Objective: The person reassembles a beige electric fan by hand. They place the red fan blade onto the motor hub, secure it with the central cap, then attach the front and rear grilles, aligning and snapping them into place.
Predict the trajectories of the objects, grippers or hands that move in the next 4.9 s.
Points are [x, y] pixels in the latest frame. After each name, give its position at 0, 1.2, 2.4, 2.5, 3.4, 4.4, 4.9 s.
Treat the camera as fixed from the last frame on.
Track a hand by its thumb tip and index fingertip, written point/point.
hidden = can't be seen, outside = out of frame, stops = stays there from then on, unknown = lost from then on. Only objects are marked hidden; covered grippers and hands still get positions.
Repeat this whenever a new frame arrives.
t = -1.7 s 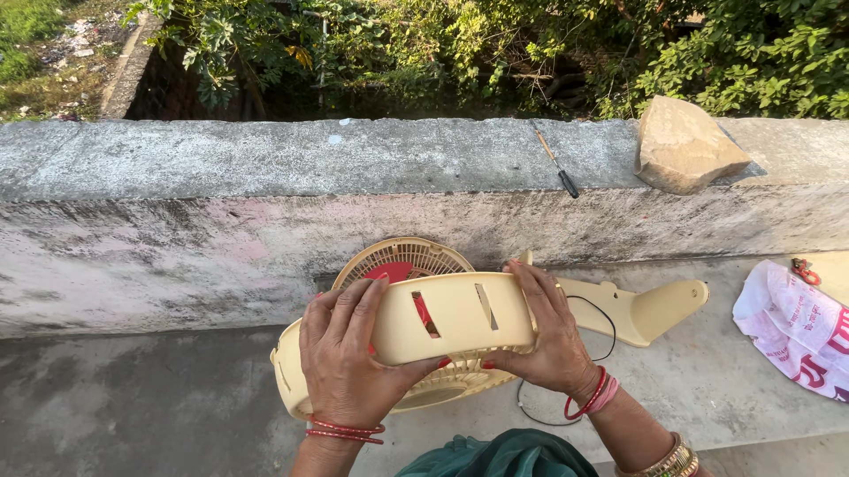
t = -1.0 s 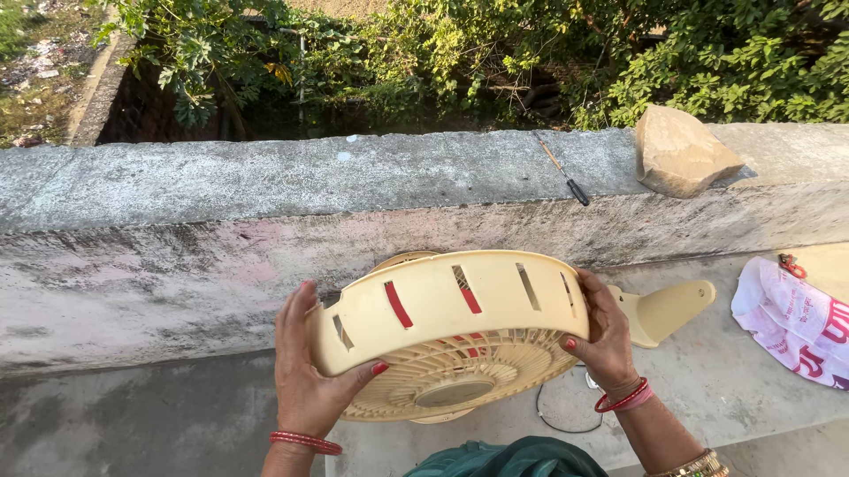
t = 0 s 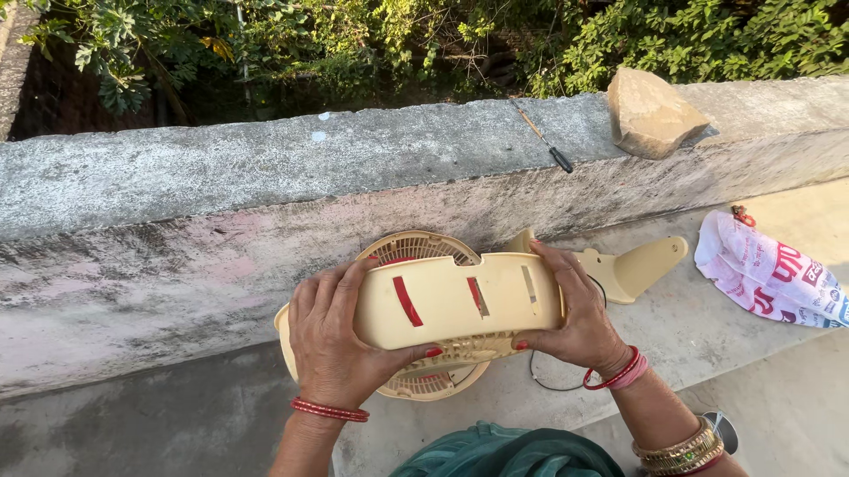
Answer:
beige front fan grille: [431, 318] [440, 342] [431, 316] [430, 314] [421, 303] stops
left hand: [429, 351]/[372, 263] [425, 379]/[376, 292] [341, 338]/[319, 326] [340, 335]/[320, 325] [350, 294]/[327, 303] [354, 289]/[329, 303] [352, 285]/[330, 304]
right hand: [514, 343]/[537, 245] [477, 389]/[493, 311] [510, 294]/[517, 240] [514, 291]/[518, 254] [484, 271]/[493, 268] [481, 261]/[493, 267] [481, 259]/[494, 267]

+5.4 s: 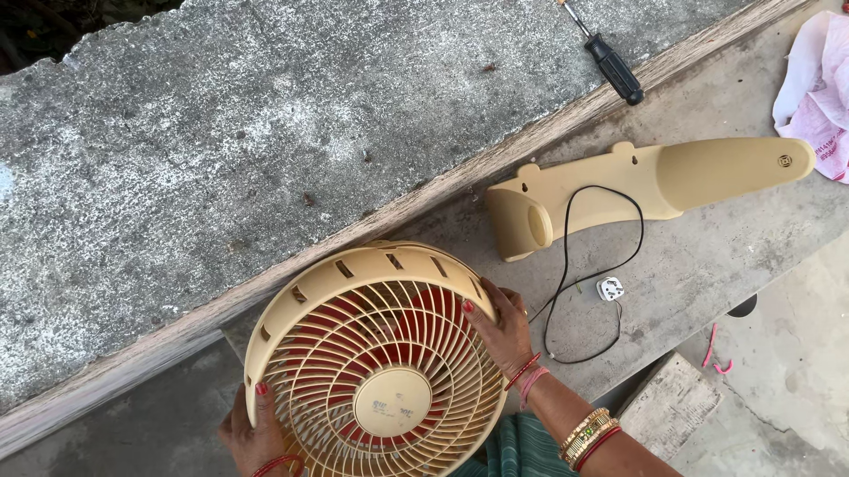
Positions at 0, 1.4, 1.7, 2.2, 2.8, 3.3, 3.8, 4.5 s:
left hand: [261, 384]/[241, 391] [270, 402]/[256, 406] [270, 399]/[254, 405] [272, 399]/[259, 396] [283, 396]/[260, 395] [276, 384]/[249, 389] [261, 380]/[244, 372] [258, 372]/[236, 377]

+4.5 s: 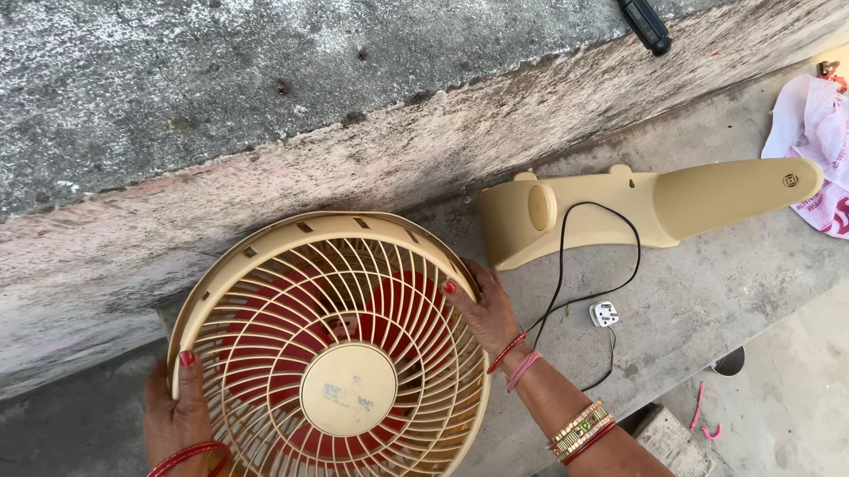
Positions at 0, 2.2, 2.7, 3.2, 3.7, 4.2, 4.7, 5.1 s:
beige front fan grille: [337, 364] [338, 326] [337, 330] [342, 334] [341, 342] [335, 341] [320, 344] [319, 343]
beige fan body with red blades: [334, 338] [352, 312] [348, 317] [355, 320] [353, 331] [345, 331] [331, 330] [331, 331]
right hand: [443, 286]/[460, 260] [500, 312]/[475, 300] [506, 301]/[481, 289] [500, 312]/[479, 294] [500, 311]/[482, 298] [497, 316]/[486, 299] [480, 325]/[482, 290] [498, 360]/[476, 332]

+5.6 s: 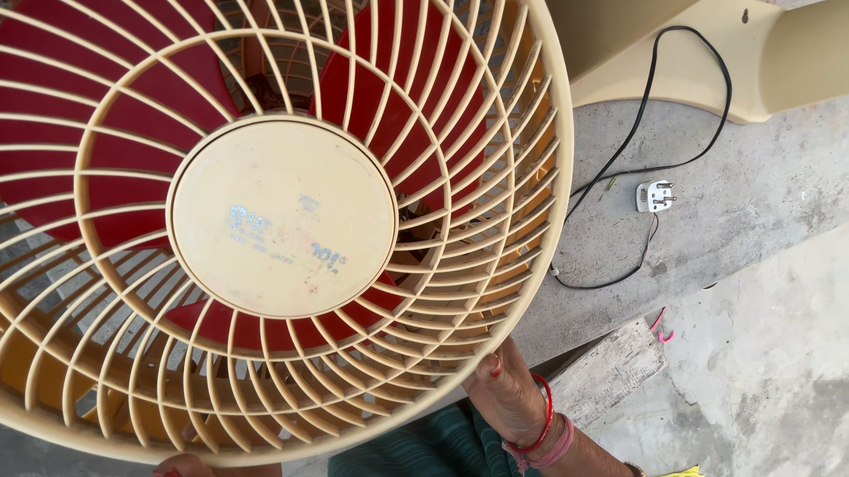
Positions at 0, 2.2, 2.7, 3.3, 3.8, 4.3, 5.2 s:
beige front fan grille: [259, 201] [318, 132] [301, 152] [310, 129] [329, 117] [349, 217] [426, 355]
beige fan body with red blades: [281, 186] [324, 154] [307, 172] [313, 152] [326, 139] [350, 239] [422, 399]
left hand: [187, 387]/[202, 365] [346, 385]/[300, 341] [256, 404]/[247, 345] outside/[57, 196] outside/[75, 139] [43, 354]/[137, 261] [191, 431]/[201, 385]

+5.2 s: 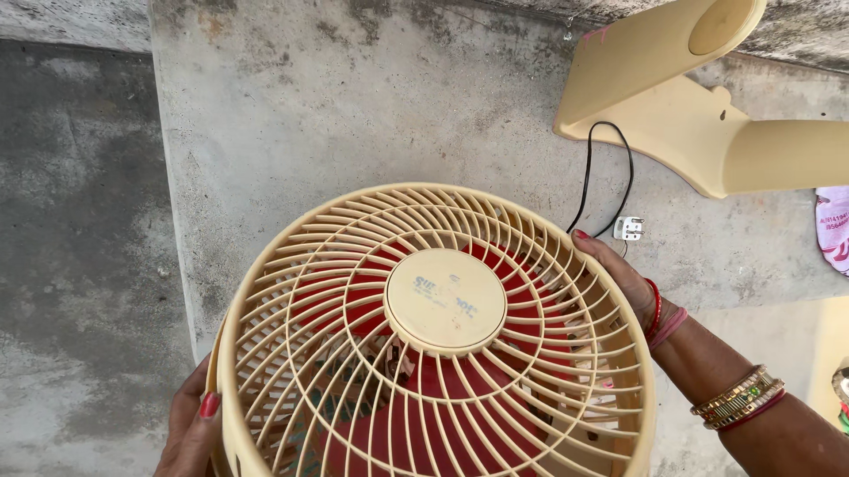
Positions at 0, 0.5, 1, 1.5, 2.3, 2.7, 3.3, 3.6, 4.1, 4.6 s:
beige front fan grille: [438, 344] [438, 356] [432, 354] [454, 289] [342, 114] hidden hidden hidden hidden hidden
beige fan body with red blades: [431, 384] [431, 416] [431, 431] [461, 439] [401, 218] [385, 244] [377, 235] [377, 244] [373, 272] [398, 278]
left hand: [216, 395]/[216, 361] [216, 372]/[210, 373] [178, 389]/[178, 337] [139, 259]/[187, 196] [75, 221]/[134, 173] [160, 233]/[200, 237] [170, 211]/[200, 235] [187, 211]/[190, 217] [417, 220]/[368, 153] [332, 228]/[274, 158]
right hand: [582, 238]/[550, 258] [563, 240]/[539, 264] [553, 236]/[536, 262] [561, 210]/[537, 227] [620, 158]/[558, 138] [561, 150]/[512, 151] [540, 157]/[505, 170] [548, 162]/[520, 166] [417, 208]/[417, 135] [495, 193]/[503, 138]

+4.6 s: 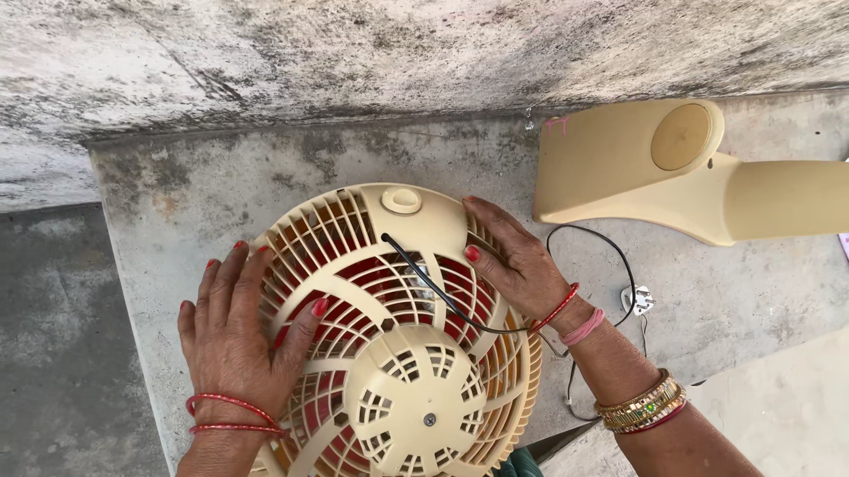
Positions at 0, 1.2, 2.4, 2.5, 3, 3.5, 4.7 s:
beige fan body with red blades: [387, 347] [386, 348] [388, 347] [385, 349] [388, 358] [381, 325] [359, 313]
left hand: [320, 309]/[261, 254] [219, 281]/[220, 300] [234, 261]/[233, 273] [238, 255]/[234, 270] [286, 226]/[272, 239] [235, 237]/[231, 245] [213, 310]/[189, 315]
right hand: [467, 253]/[469, 200] [485, 248]/[486, 218] [483, 201]/[473, 214] [481, 204]/[471, 216] [463, 202]/[454, 215] [486, 190]/[472, 192] [351, 372]/[317, 337]

